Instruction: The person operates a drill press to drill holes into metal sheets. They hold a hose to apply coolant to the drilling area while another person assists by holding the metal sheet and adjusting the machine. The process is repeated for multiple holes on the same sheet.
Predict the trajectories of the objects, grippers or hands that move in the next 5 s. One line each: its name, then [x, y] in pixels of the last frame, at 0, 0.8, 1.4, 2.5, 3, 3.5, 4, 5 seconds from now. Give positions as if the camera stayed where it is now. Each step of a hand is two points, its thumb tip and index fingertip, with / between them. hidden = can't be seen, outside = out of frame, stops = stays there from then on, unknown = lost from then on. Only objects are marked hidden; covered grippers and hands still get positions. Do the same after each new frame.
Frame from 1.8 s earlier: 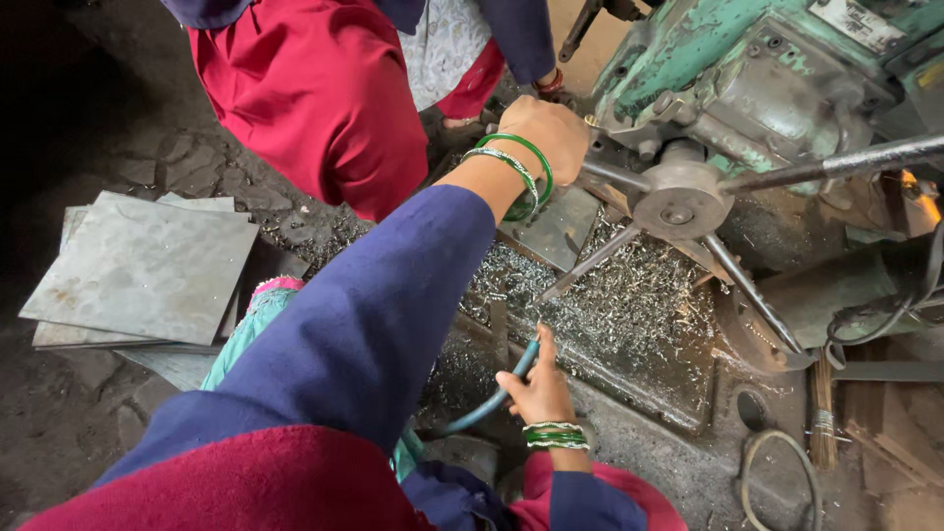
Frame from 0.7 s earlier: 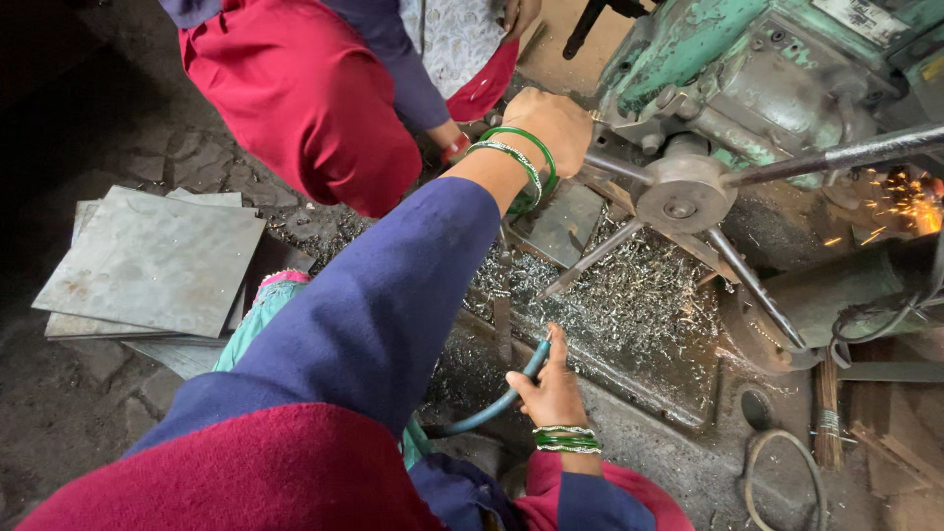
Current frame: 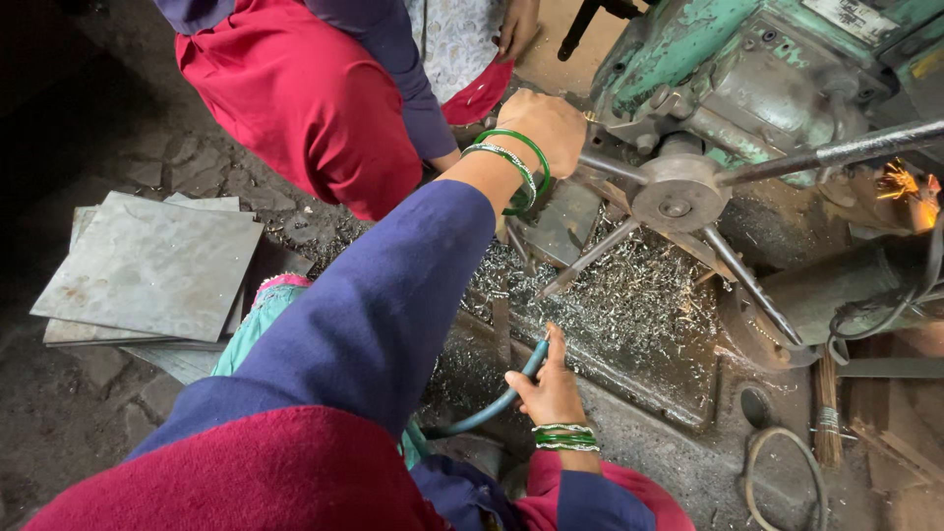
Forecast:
blue coolant hose: [501, 403] [504, 402] [548, 385] [525, 378] [529, 380] [547, 395] stops
left hand: [542, 159]/[551, 150] [540, 159]/[548, 154] [552, 176]/[547, 158] [555, 185]/[541, 167] [558, 181]/[544, 166] [554, 183]/[542, 170] [557, 182]/[549, 163] [561, 181]/[552, 159]
right hand: [511, 377]/[557, 322] [513, 376]/[557, 322] [566, 354]/[619, 306] [555, 338]/[598, 289] [559, 339]/[604, 289] [570, 363]/[613, 309] stops

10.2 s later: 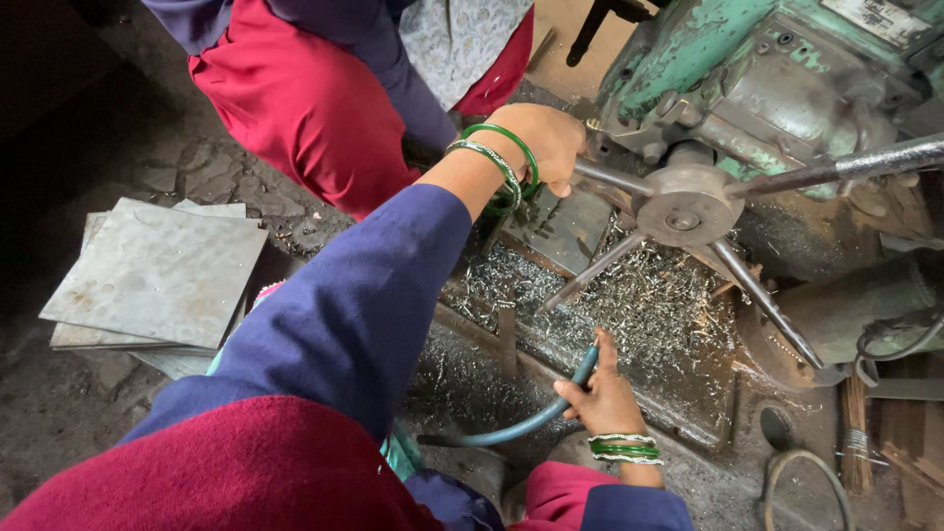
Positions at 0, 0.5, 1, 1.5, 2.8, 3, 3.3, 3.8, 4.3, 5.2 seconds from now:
blue coolant hose: [543, 419] [541, 421] [542, 420] [542, 421] [541, 417] [541, 412] [539, 407] [532, 387] [553, 329] hidden
spoked metal drill feed handle: [684, 209] [685, 211] [686, 211] [686, 211] [691, 210] [689, 208] [691, 205] [701, 201] stops
left hand: [559, 192]/[559, 168] [558, 194]/[557, 168] [557, 194]/[552, 171] [559, 194]/[557, 171] [564, 180]/[562, 169] [573, 154]/[565, 153] [549, 198]/[554, 177] outside outside outside
right hand: [559, 386]/[604, 328] [558, 387]/[601, 329] [557, 387]/[602, 328] [557, 387]/[602, 329] [560, 385]/[606, 329] [561, 379]/[608, 325] [561, 376]/[605, 325] [541, 365]/[590, 312] [544, 342]/[581, 305] [555, 350]/[594, 307]

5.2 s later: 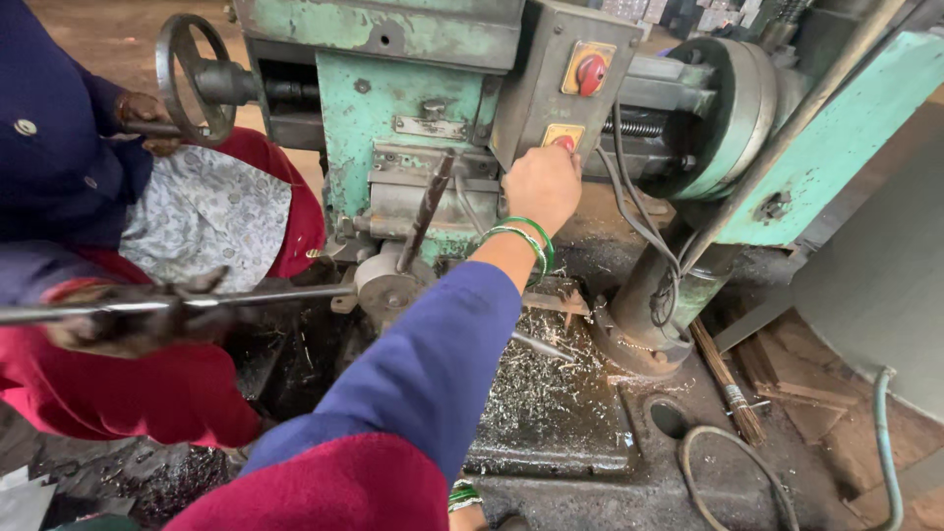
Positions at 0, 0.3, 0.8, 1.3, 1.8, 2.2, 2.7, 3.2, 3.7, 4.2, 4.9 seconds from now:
blue coolant hose: hidden hidden [416, 432] [388, 519] [388, 523] [385, 523] [419, 518] outside outside outside outside
spoked metal drill feed handle: [392, 289] [392, 289] [392, 289] [392, 289] [392, 289] [392, 289] [392, 289] [411, 291] [414, 291] [410, 290] [407, 298]
red rotary switch knob: [563, 145] [543, 149] [544, 147] hidden hidden hidden hidden hidden hidden hidden hidden
left hand: [577, 158]/[561, 169] [563, 152]/[564, 172] [521, 447]/[519, 433] outside outside outside [335, 291]/[328, 244] [365, 279]/[366, 278] [373, 280]/[370, 276] [353, 285]/[356, 287] [375, 289]/[370, 287]
right hand: [411, 460]/[430, 400] [419, 458]/[440, 396] [411, 468]/[434, 400] [394, 478]/[415, 408] [390, 480]/[421, 411] [393, 464]/[431, 407] [446, 424]/[456, 410] [413, 444]/[416, 449] [405, 460]/[410, 467] [433, 440]/[438, 447] [431, 436]/[440, 441]

